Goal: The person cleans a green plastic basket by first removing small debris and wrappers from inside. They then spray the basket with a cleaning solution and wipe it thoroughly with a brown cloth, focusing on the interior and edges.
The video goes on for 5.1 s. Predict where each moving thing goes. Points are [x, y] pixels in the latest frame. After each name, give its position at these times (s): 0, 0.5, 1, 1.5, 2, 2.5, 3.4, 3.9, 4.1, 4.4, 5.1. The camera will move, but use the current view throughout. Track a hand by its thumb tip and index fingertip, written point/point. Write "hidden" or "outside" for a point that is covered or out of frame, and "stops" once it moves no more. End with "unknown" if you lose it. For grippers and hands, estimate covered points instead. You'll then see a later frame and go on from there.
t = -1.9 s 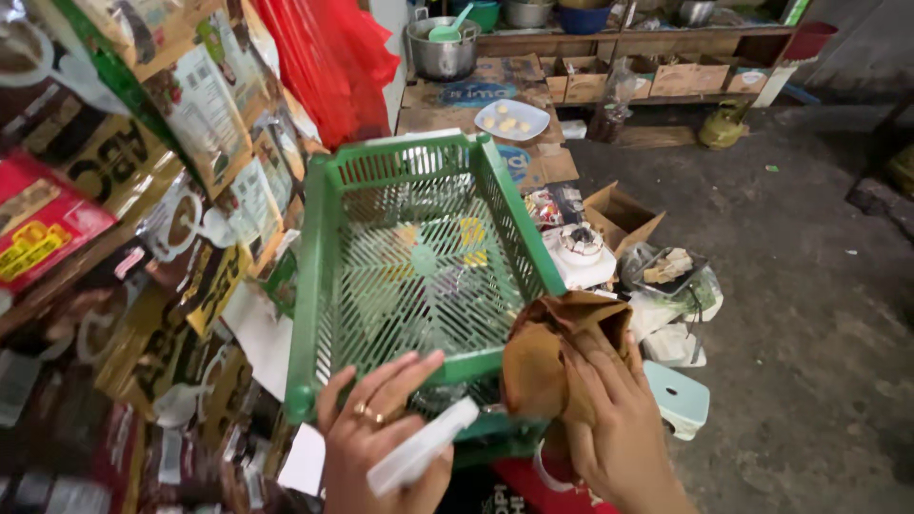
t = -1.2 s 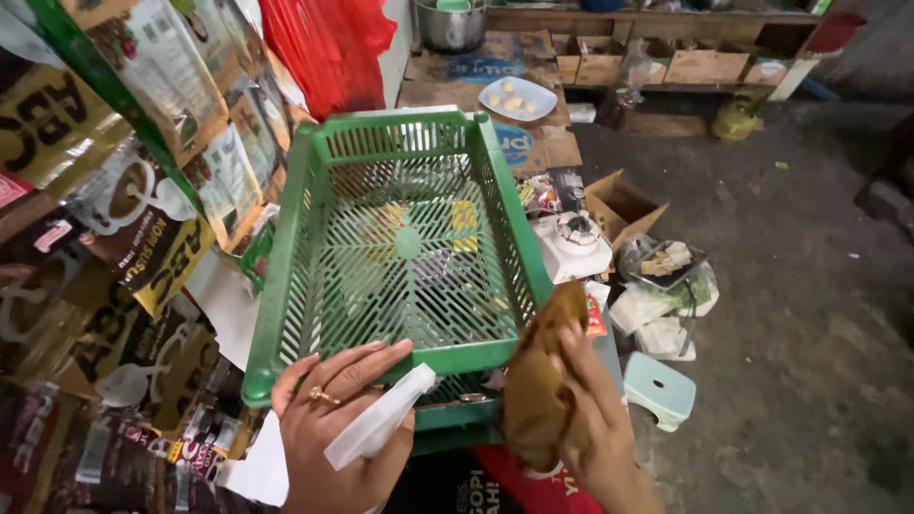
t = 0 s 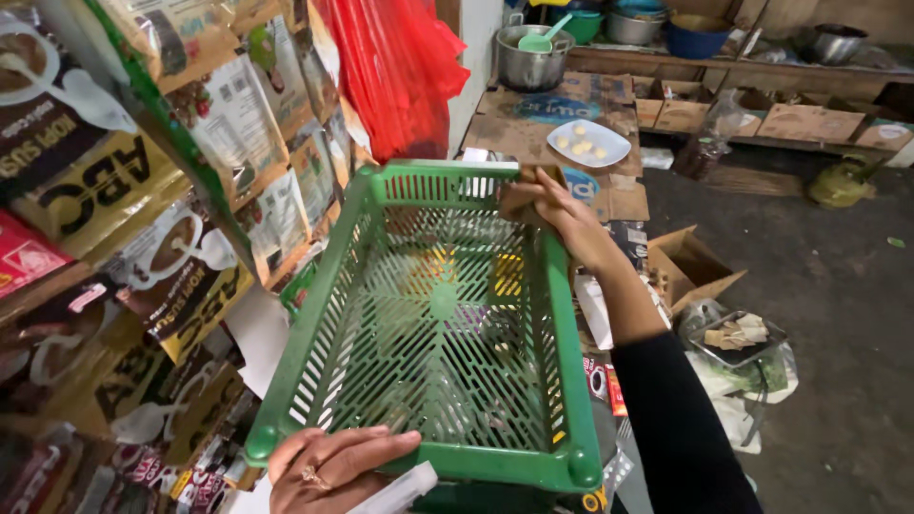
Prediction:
green plastic basket rack: [436, 317] [436, 320] [437, 324] [446, 321] [446, 311] [441, 322] [411, 335] [411, 335] [411, 335] [411, 335] [418, 351]
brown cloth: [528, 193] [515, 247] [516, 208] [535, 362] [519, 230] [606, 463] [652, 501] outside outside outside [603, 498]
translucent white spray bottle: [396, 494] [403, 485] [410, 477] [418, 494] [396, 490] outside outside outside outside outside outside
roll of clear tape: outside outside outside outside outside outside outside outside [613, 498] [620, 477] [617, 437]
yellow toy truck: [591, 501] [591, 501] [591, 501] [591, 501] [591, 501] [591, 501] [591, 501] [591, 501] [638, 458] [651, 441] [666, 437]
left hand: [390, 500]/[411, 480] [392, 471]/[403, 453] [387, 473]/[397, 473] [398, 496]/[414, 488] [401, 486]/[412, 471] outside/[384, 512] outside outside outside outside outside
right hand: [538, 211]/[533, 175] [531, 241]/[542, 194] [535, 228]/[530, 181] [552, 381]/[517, 370] [530, 245]/[512, 234] [635, 477]/[590, 436] outside/[619, 463] outside outside/[617, 498] outside/[631, 482] [586, 499]/[578, 457]

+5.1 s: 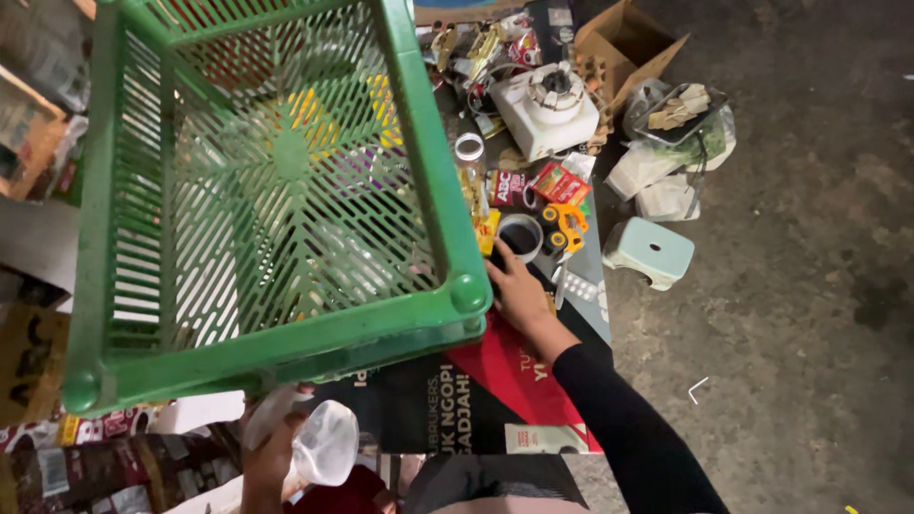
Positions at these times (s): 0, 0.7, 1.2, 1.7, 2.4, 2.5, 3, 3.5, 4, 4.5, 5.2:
green plastic basket rack: [283, 193] [314, 228] [322, 236] [319, 223] [290, 239] stops
brown cloth: [507, 293] [528, 363] [544, 370] [545, 384] [549, 422] [543, 423] [534, 438] [564, 447] [606, 502] outside [562, 485]
translucent white spray bottle: [308, 435] [336, 466] [400, 468] outside outside outside outside outside outside [536, 415] [496, 368]
left hand: [295, 414]/[300, 389] [348, 469]/[365, 439] [388, 493]/[410, 483] outside outside outside outside outside outside [565, 442]/[561, 402] [524, 386]/[510, 339]
right hand: [493, 296]/[482, 263] [510, 317]/[511, 302] [539, 295]/[540, 280] [544, 316]/[552, 293] [550, 369]/[557, 351] [543, 370]/[551, 350] [538, 384]/[545, 364] [571, 396]/[578, 376] [601, 451]/[613, 425] [597, 460]/[612, 438] [563, 431]/[574, 416]

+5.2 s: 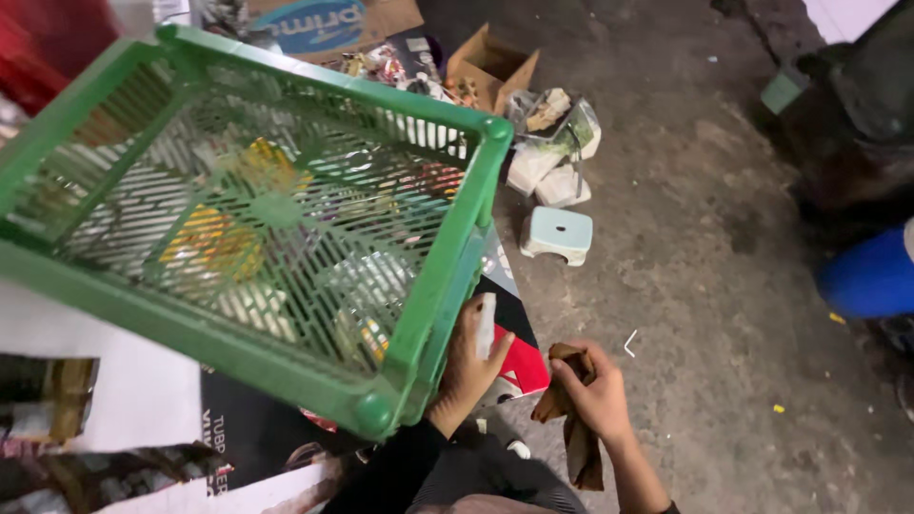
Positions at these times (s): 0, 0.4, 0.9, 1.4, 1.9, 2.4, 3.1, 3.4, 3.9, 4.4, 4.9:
green plastic basket rack: [264, 228] [264, 228] [264, 228] [264, 228] [271, 227] [279, 228] [280, 228] [267, 223] [259, 244] [255, 239] [250, 242]
brown cloth: [571, 411] [607, 385] [645, 260] [437, 190] [381, 335] [438, 319] [485, 163] [513, 207] [438, 236] [377, 355] [447, 394]
translucent white spray bottle: [483, 331] [484, 326] [483, 352] stops
left hand: [511, 334]/[486, 296] [514, 334]/[472, 292] [546, 373]/[510, 318] [354, 387]/[348, 309] [367, 405]/[332, 244] [377, 365]/[333, 242] [403, 380]/[344, 252] [391, 382]/[333, 239] [275, 408]/[241, 232] [289, 407]/[253, 224] [317, 392]/[269, 221]
right hand: [556, 364]/[561, 350] [589, 339]/[592, 327] [645, 217]/[642, 190] [450, 204]/[434, 184] [417, 346]/[386, 322] [369, 380]/[367, 349] [512, 126]/[482, 131] [539, 163]/[530, 165] [442, 220]/[412, 217] [401, 408]/[381, 369] [479, 428]/[467, 378]

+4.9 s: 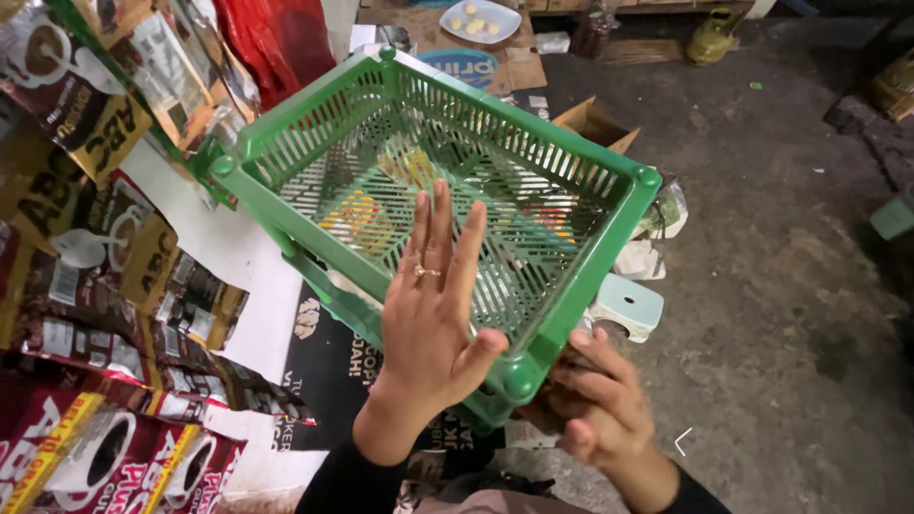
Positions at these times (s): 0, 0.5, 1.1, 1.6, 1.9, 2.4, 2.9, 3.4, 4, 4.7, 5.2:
green plastic basket rack: [436, 221] [430, 210] [431, 217] [431, 215] [437, 216] [445, 222] [445, 222] [454, 217] [465, 205] [471, 220] [467, 214]
brown cloth: [560, 388] [529, 337] [520, 319] [593, 235] [564, 251] [566, 311] [166, 256] [415, 282] [353, 221] [320, 220] [461, 323]
left hand: [505, 339]/[474, 206] [506, 343]/[474, 210] [518, 370]/[483, 229] [525, 350]/[476, 223] [532, 364]/[489, 230] [526, 362]/[478, 232] [268, 268]/[151, 209] [408, 300]/[419, 269] [326, 208]/[336, 209] [271, 198]/[285, 220] [454, 336]/[449, 312]
right hand: [594, 420]/[574, 382] [505, 413]/[512, 369] [544, 357]/[520, 338] [568, 258]/[550, 267] [579, 275]/[567, 247] [598, 295]/[573, 285] [557, 295]/[508, 236] [532, 325]/[542, 300] [530, 298]/[559, 294] [517, 281]/[546, 287] [566, 296]/[569, 265]

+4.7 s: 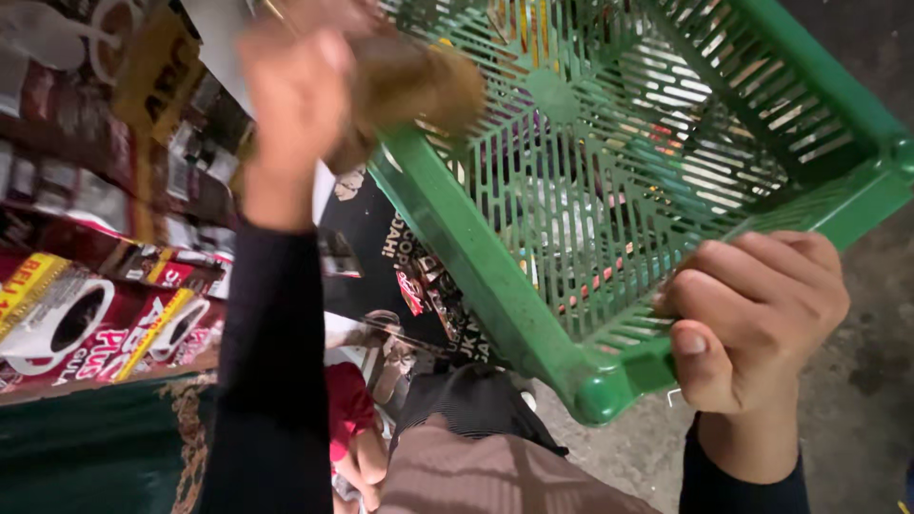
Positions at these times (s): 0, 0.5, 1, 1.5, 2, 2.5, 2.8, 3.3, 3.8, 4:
brown cloth: [400, 89] [563, 332] [375, 28] [399, 162] [351, 185] [338, 160] [312, 154] [316, 155] [306, 145] [311, 142]
translucent white spray bottle: hidden hidden hidden [694, 344] outside outside outside outside outside outside
left hand: [341, 33]/[352, 71] [553, 356]/[546, 301] [313, 2]/outside [373, 158]/[367, 131] [307, 176]/[305, 158] [299, 170]/[297, 149] [267, 157]/[276, 127] [261, 167]/[281, 137] [239, 162]/[256, 129] [235, 153]/[260, 128]
right hand: [671, 309]/[685, 308] [726, 350]/[740, 298] [586, 358]/[634, 323] [657, 333]/[691, 305] outside/[907, 165] outside outside outside outside outside

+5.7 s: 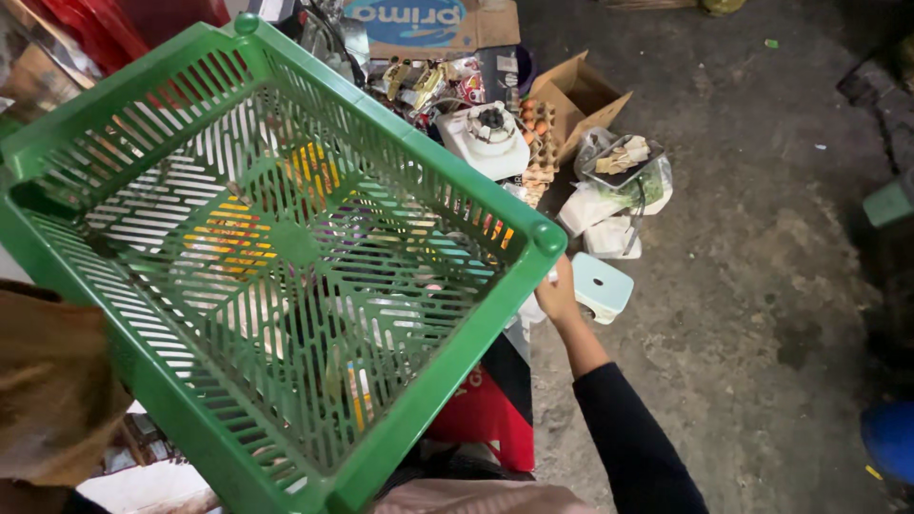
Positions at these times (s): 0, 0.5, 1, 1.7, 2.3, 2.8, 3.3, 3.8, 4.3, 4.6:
green plastic basket rack: [286, 264] [286, 264] [286, 264] [286, 264] [332, 248] [347, 256] [338, 239] [349, 232] [394, 228] [414, 225]
brown cloth: hidden hidden outside outside [99, 110] [201, 113] [90, 96] outside [20, 151] outside
right hand: [534, 259]/[531, 249] [516, 279]/[518, 264] [589, 286]/[642, 264] outside [38, 157]/outside [117, 43]/[103, 26] outside [21, 213]/[56, 205] outside [7, 290]/outside

